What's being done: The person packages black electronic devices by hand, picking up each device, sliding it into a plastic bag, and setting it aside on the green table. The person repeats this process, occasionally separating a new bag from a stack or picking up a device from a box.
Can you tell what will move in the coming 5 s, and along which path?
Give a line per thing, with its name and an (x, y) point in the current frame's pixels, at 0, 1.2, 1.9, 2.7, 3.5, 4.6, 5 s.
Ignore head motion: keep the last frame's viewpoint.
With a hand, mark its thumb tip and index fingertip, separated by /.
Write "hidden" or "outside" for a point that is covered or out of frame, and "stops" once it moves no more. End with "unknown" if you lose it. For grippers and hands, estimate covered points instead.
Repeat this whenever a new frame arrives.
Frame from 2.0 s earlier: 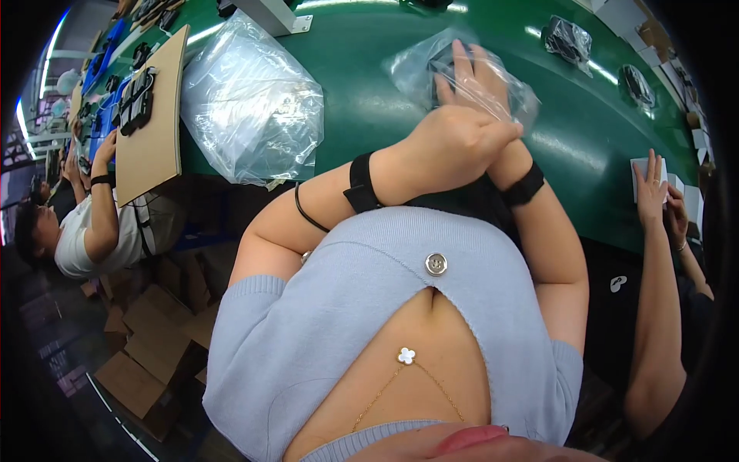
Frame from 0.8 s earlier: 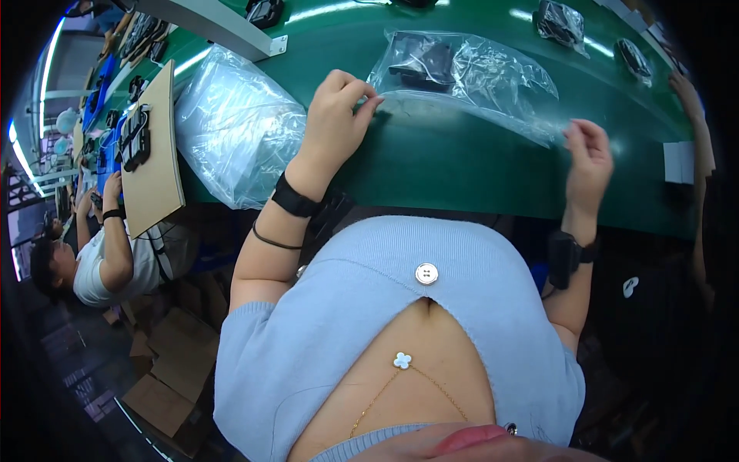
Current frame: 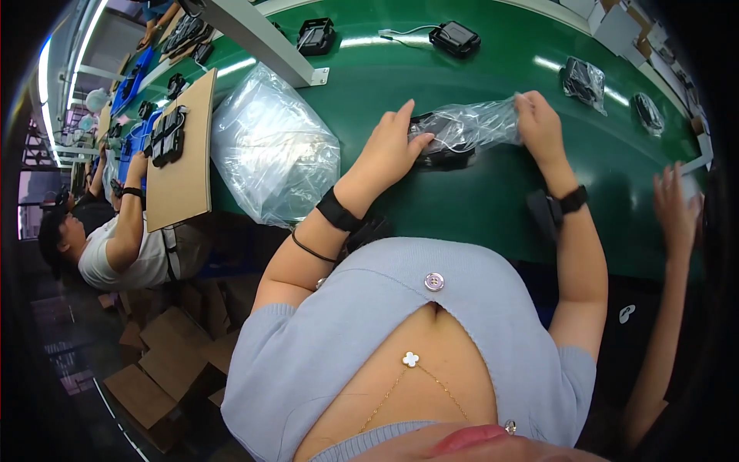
black device with cable: (445, 139) (558, 55) stops
clear plastic bag: (464, 129) (558, 55) stops
black device with cable: (455, 38) (457, 45) (491, 45) (494, 47) (465, 141) (470, 131) (464, 144)
left hand: (424, 136)/(417, 114) (320, 187)/(307, 171) (311, 181)/(294, 163) (304, 167)/(286, 163) (322, 190)/(314, 189) (410, 124)/(403, 116) (415, 133)/(407, 130)
right hand: (520, 100)/(519, 103) (431, 33)/(427, 12) (498, 34)/(509, 34) (495, 37)/(506, 42) (489, 116)/(472, 113) (488, 116)/(463, 113) (480, 128)/(454, 125)

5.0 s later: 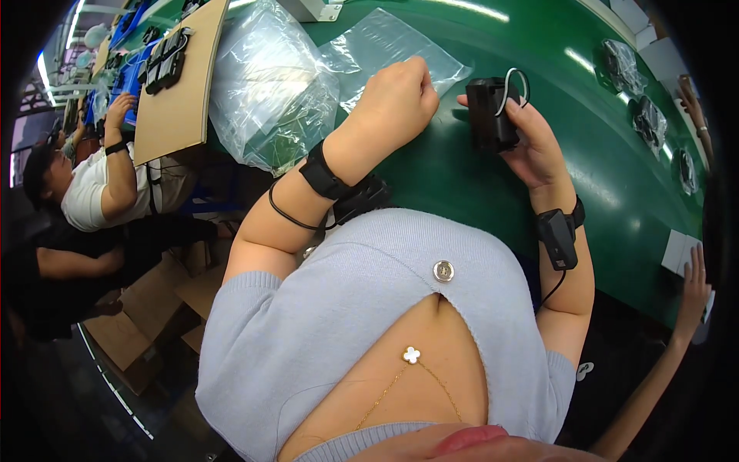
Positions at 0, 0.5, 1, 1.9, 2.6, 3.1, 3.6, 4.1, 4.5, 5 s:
black device with cable: (492, 113) (469, 112) (508, 97) (489, 135) (482, 97) (506, 96) (476, 75) (474, 88) (474, 88) (484, 120)
clear plastic bag: (387, 55) (400, 75) (422, 75) (456, 48) (476, 99) (508, 108) (492, 91) (504, 99) (504, 109) (511, 125)
left hand: (432, 87)/(424, 83) (463, 87)/(450, 98) (456, 89)/(448, 92) (492, 94)/(493, 90) (552, 155)/(564, 149) (441, 91)/(420, 68) (428, 90)/(411, 72) (413, 104)/(409, 76) (435, 103)/(431, 85) (471, 97)/(456, 74)
right hand: (509, 100)/(479, 89) (483, 108)/(471, 92) (518, 94)/(503, 75) (489, 112)/(487, 92) (518, 92)/(526, 82) (519, 87)/(524, 85) (485, 98)/(514, 75) (560, 147)/(568, 127) (567, 145)/(576, 136) (568, 126)/(567, 131)

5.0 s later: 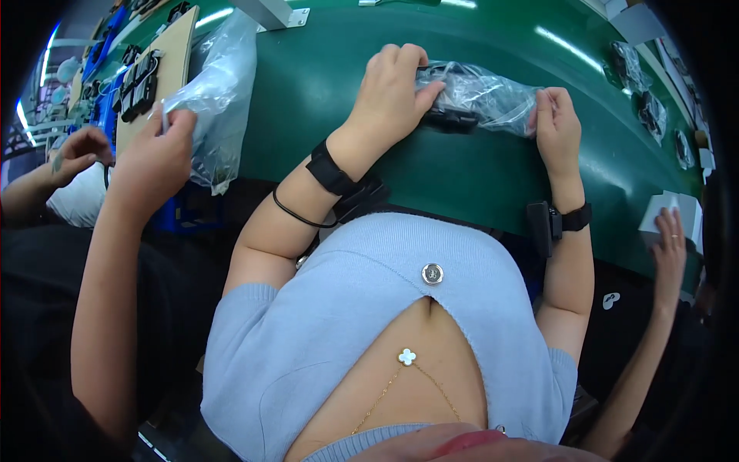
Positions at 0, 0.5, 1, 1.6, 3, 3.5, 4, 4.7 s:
black device with cable: (450, 99) (469, 68) (538, 11) (527, 8) stops
clear plastic bag: (476, 98) (471, 59) (537, 10) (527, 8) stops
black device with cable: outside outside outside outside outside outside outside (479, 5)
left hand: (434, 79)/(417, 59) (449, 72)/(440, 59) (382, 115)/(384, 107) (339, 150)/(341, 148) (254, 168)/(237, 136) (235, 98)/(233, 96) (226, 121)/(225, 117) (212, 110)/(212, 112)
right hand: (535, 95)/(535, 100) (473, 78)/(475, 70) (539, 16)/(535, 26) outside outside outside outside (505, 4)/(502, 2)

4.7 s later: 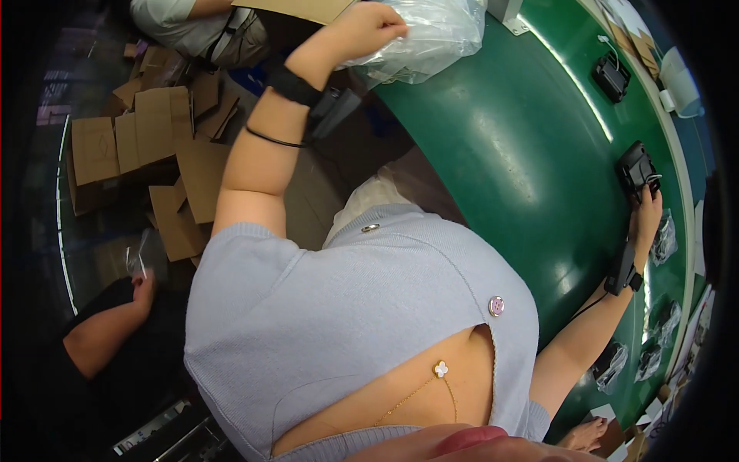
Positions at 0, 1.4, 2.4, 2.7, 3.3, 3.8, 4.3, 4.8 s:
black device with cable: (636, 170) (629, 175) (588, 138) (584, 139) (601, 115) (600, 94) (592, 97) (595, 101)
clear plastic bag: hidden (563, 83) (565, 78) (555, 67) (587, 91) (602, 103) (599, 133) (614, 133)
left hand: (405, 27)/(399, 26) (553, 109)/(549, 101) (569, 80)/(571, 85) (573, 99)/(570, 98) (599, 140)/(617, 140) (623, 169)/(628, 168) (554, 89)/(568, 75) (563, 103)/(564, 98)
right hand: (647, 183)/(646, 178) (637, 193)/(634, 178) (595, 152)/(589, 139) (599, 160)/(599, 142) (609, 136)/(601, 128) (605, 119)/(616, 111) (605, 113)/(600, 110) (618, 181)/(622, 170)

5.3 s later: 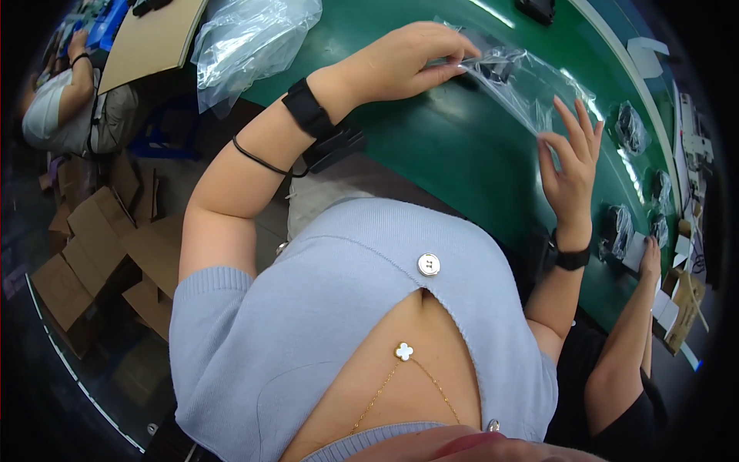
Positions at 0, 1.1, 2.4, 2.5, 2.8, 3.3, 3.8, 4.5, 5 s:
clear plastic bag: (520, 81) (492, 70) hidden hidden hidden hidden hidden hidden hidden
clear plastic bag: hidden hidden hidden hidden (307, 208) (218, 209) (84, 209) (444, 110) (466, 87)
left hand: (464, 70)/(464, 60) (490, 70)/(470, 48) (319, 220)/(320, 221) (321, 216)/(322, 217) (312, 216)/(322, 215) (213, 226)/(211, 229) (122, 236)/(108, 241) (461, 201)/(457, 190) (456, 144)/(450, 142)
right hand: (544, 139)/(553, 122) (531, 92)/(501, 73) (186, 108)/(164, 78) unknown

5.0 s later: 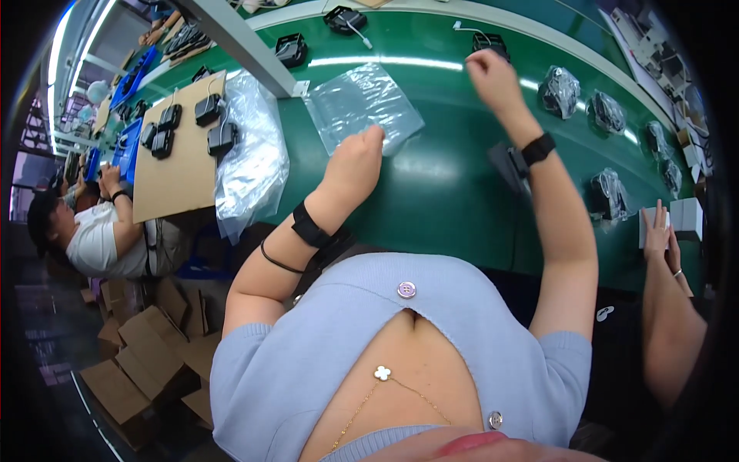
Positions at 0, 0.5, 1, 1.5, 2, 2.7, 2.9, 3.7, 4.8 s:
black device with cable: (491, 46) (491, 46) (499, 51) (466, 106) (444, 119) (414, 120) (431, 128) (403, 114) (385, 118)
clear plastic bag: (363, 110) (364, 116) (352, 118) (344, 119) (364, 116) (371, 116) (395, 113) (434, 137) (420, 135)
left hand: (380, 149)/(374, 150) (407, 159)/(394, 163) (407, 154)/(397, 155) (402, 136)/(400, 139) (363, 104)/(368, 107) (415, 137)/(418, 131) (417, 150)/(421, 142) (373, 111)/(364, 97) (360, 151)/(360, 139)
right hand: (465, 61)/(470, 59) (479, 15)/(482, 13) (490, 51)/(508, 49) (492, 85)/(449, 83) (460, 113)/(437, 102) (405, 155)/(409, 118) (415, 137)/(408, 121) (421, 136)/(414, 105) (477, 176)/(472, 155)

